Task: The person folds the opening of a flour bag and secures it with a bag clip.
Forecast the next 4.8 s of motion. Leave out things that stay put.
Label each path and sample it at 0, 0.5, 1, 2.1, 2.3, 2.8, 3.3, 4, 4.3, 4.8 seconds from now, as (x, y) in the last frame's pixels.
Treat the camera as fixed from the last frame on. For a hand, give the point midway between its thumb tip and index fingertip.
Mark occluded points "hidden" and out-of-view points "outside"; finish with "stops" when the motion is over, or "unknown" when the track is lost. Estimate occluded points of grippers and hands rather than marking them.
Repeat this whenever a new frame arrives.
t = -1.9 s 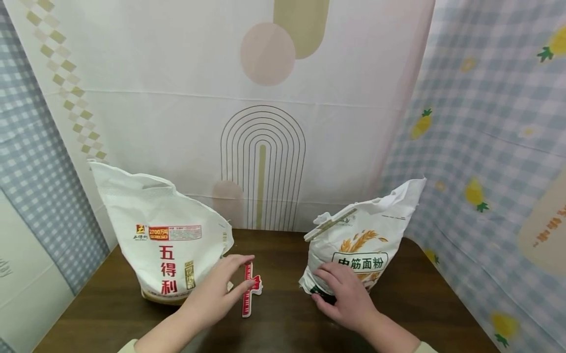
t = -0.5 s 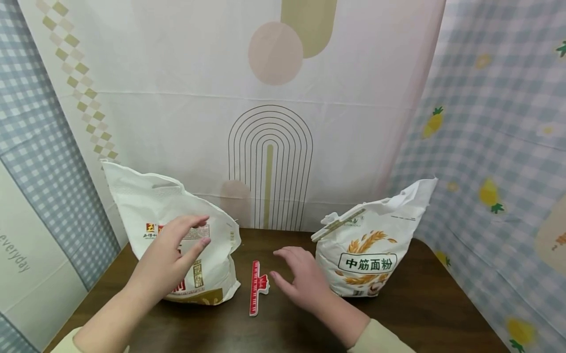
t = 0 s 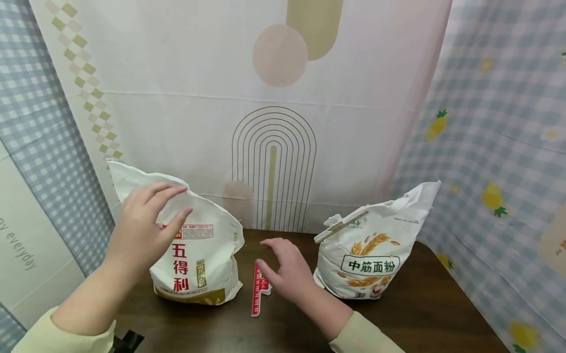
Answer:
left hand: (190, 201) (183, 186) (189, 187) (180, 201) (181, 202) (184, 195) (186, 200) (186, 199) (184, 200) (182, 202)
right hand: (261, 252) (245, 236) (239, 230) (235, 232) (234, 234) (227, 238) (229, 227) (231, 235) stops

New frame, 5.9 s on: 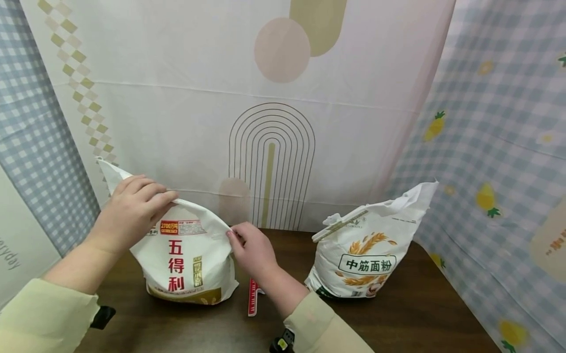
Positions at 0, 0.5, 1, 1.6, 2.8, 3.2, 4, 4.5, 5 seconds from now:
red and white bag clip: (254, 291) (254, 291) (254, 291) (254, 291) (257, 285) (258, 283) (259, 282) (259, 273) (257, 259)
right hand: (230, 235) (228, 233) (238, 232) (260, 262) (265, 280) (265, 275) (265, 272) (266, 265) (263, 254)

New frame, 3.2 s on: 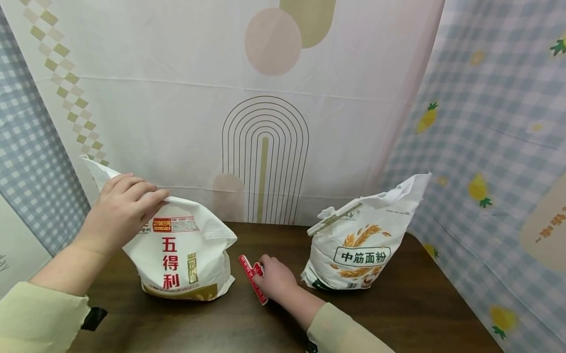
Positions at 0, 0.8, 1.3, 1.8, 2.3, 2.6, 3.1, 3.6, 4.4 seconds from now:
red and white bag clip: (254, 278) (255, 278) (255, 269) (252, 255) (247, 239) (246, 226) (242, 213) (247, 202) (225, 210)
right hand: (261, 271) (261, 268) (261, 260) (259, 249) (256, 238) (256, 225) (254, 217) (258, 208) (240, 215)

